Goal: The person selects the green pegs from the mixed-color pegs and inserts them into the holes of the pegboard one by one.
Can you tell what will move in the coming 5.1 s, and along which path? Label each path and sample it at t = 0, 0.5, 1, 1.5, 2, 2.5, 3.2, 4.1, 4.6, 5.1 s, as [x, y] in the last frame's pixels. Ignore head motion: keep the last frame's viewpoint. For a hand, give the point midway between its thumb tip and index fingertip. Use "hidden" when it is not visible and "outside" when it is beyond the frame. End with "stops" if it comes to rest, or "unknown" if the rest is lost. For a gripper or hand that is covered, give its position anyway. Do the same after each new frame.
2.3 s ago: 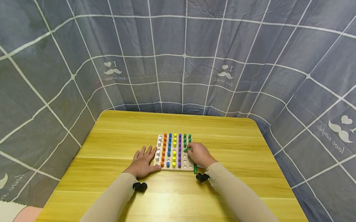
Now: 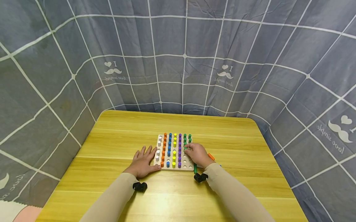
green wooden peg: [195, 169] [195, 169] [195, 169] [195, 169] [195, 168] [197, 168] [199, 168] [200, 161] [198, 155] [194, 150]
right hand: [182, 150] [182, 150] [185, 149] [191, 160] [191, 168] [193, 170] [198, 172] [200, 165] [198, 156] [194, 152]

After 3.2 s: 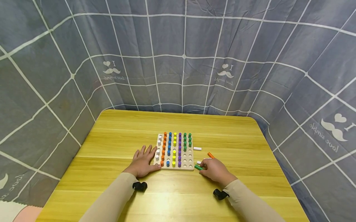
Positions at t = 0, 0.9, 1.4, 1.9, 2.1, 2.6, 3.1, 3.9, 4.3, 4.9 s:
green wooden peg: [199, 168] [200, 160] [198, 154] [194, 150] [193, 150] [193, 150] stops
right hand: [198, 172] [200, 164] [197, 156] [194, 152] [193, 152] [192, 151] [191, 150] [189, 150] stops

